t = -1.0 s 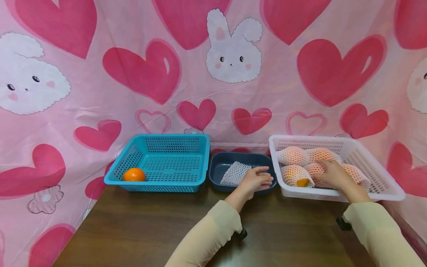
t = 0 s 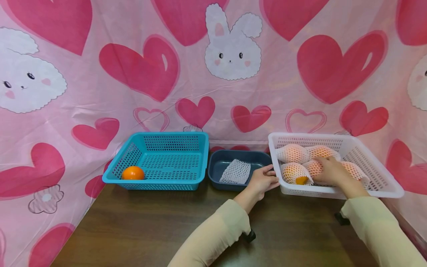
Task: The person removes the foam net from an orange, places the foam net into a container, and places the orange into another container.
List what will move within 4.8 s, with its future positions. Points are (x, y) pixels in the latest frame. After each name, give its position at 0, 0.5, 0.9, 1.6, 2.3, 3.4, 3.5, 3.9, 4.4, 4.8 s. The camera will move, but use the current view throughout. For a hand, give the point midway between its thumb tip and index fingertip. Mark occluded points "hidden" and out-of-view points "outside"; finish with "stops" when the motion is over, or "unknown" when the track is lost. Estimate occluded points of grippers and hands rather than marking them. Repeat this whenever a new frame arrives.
orange: (316, 171) (319, 168) (320, 163) (308, 160) (287, 162) (258, 182) (256, 185) (253, 195) (250, 201) (247, 207)
white foam net: (314, 170) (317, 167) (318, 162) (306, 159) (285, 162) (256, 181) (254, 183) (252, 193) (249, 200) (247, 206)
left hand: (279, 173) (279, 174) (279, 175) (278, 175) (275, 177) (252, 184) (250, 185) (247, 191) (243, 194) (241, 198)
right hand: (317, 170) (319, 167) (322, 164) (308, 160) (285, 164) (254, 185) (253, 187) (251, 193) (251, 199) (250, 203)

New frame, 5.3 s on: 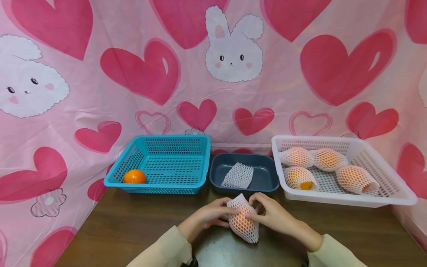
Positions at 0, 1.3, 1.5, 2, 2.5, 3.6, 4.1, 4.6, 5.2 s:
orange: (243, 221) (245, 225) (245, 225) (245, 226) (242, 226) (243, 230) stops
left hand: (239, 209) (239, 215) (239, 216) (238, 214) (237, 212) (238, 218) (237, 220) (237, 215) (240, 222)
right hand: (248, 212) (246, 212) (245, 211) (244, 211) (243, 214) (244, 219) (245, 221) (242, 217) (242, 224)

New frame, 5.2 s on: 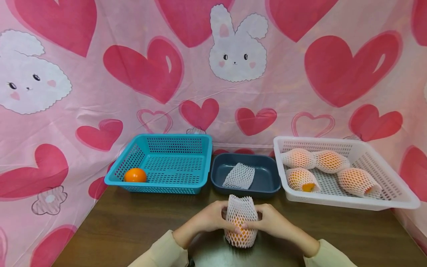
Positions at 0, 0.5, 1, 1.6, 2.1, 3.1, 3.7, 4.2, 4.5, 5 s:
orange: (241, 231) (236, 230) (231, 231) (231, 230) (231, 229) (231, 229) (231, 229) (231, 229) (232, 229) (227, 214)
white foam net: (241, 220) (238, 215) (238, 207) (240, 196) (237, 182) (231, 168) (232, 172) stops
left hand: (241, 223) (236, 215) (237, 216) (240, 226) (237, 228) (237, 227) (237, 227) (237, 227) (238, 227) (233, 210)
right hand: (243, 225) (242, 221) (241, 218) (242, 206) (238, 190) (233, 173) (240, 168) (236, 177) stops

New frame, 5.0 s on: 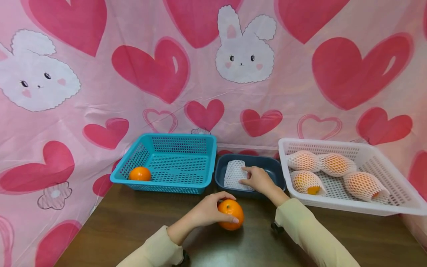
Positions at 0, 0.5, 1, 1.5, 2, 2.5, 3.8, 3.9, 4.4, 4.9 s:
orange: (230, 215) (225, 197) (212, 183) (199, 173) (187, 167) (174, 168) (162, 176) stops
left hand: (237, 211) (230, 191) (215, 175) (202, 166) (189, 160) (176, 161) (164, 173) (164, 172) (164, 174) (170, 164)
right hand: (241, 176) (237, 177) (228, 176) (217, 178) (212, 177) (211, 176) (211, 176) (211, 176) (211, 176) (214, 174)

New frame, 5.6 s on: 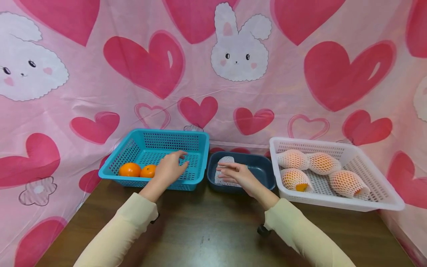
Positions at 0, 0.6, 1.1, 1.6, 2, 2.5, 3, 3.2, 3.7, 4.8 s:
left hand: (187, 160) (206, 162) (222, 166) (239, 173) (250, 175) (264, 174) (276, 177) stops
right hand: (220, 168) (251, 162) (279, 166) (307, 171) (323, 173) (340, 177) (349, 174) stops

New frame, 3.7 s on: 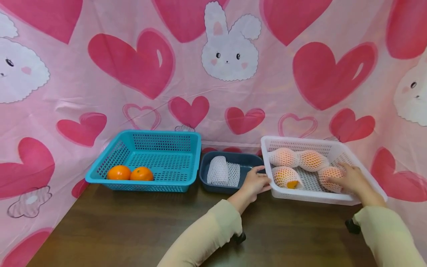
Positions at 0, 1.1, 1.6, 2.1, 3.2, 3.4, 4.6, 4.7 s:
orange in white foam net: (334, 179) hidden hidden (330, 173) (306, 167) (301, 168) (272, 180) (270, 181)
left hand: (270, 175) (271, 175) (270, 174) (271, 174) (271, 176) (270, 176) (261, 184) (260, 185)

